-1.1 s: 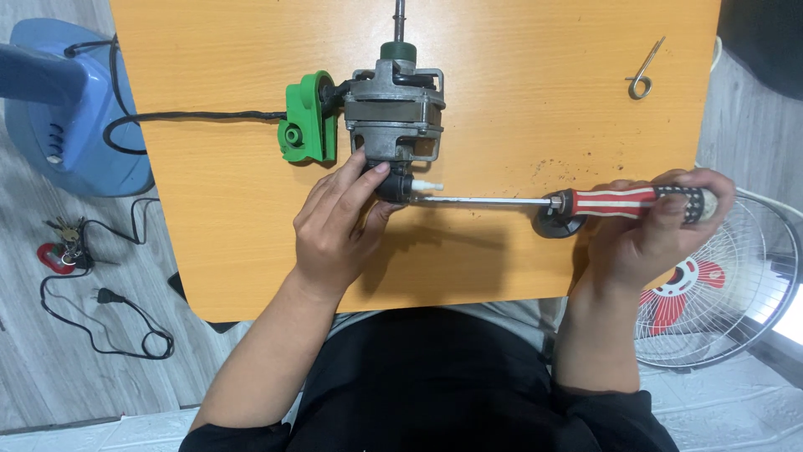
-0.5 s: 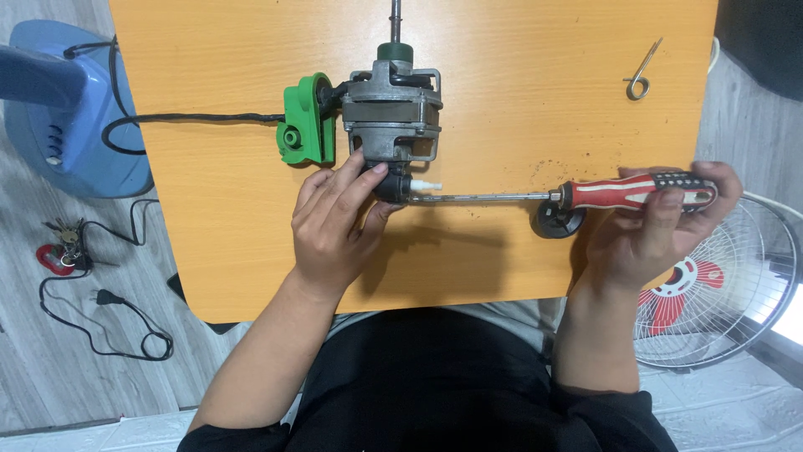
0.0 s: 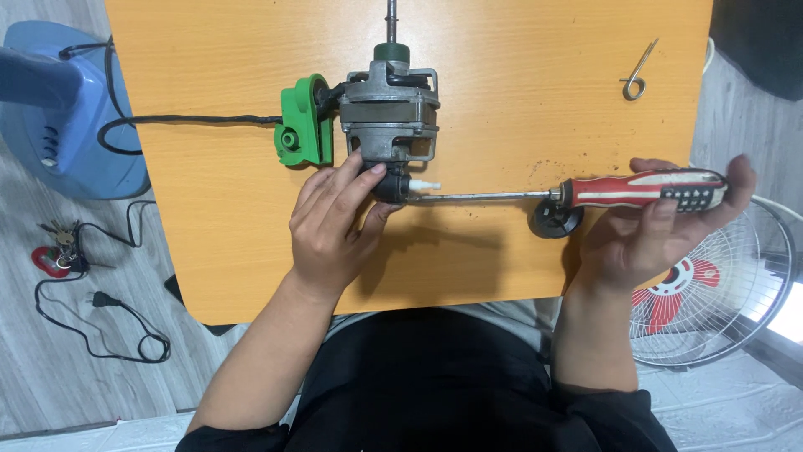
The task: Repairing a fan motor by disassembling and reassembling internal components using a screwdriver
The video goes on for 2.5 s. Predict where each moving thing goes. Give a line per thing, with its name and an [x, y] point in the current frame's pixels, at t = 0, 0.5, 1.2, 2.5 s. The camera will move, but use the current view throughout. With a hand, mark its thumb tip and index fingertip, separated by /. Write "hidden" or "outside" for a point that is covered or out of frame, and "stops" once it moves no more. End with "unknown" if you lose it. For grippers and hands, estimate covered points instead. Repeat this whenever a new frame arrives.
right hand: [664, 198]/[731, 162] [679, 200]/[738, 158] [700, 201]/[721, 157] [717, 207]/[726, 169]

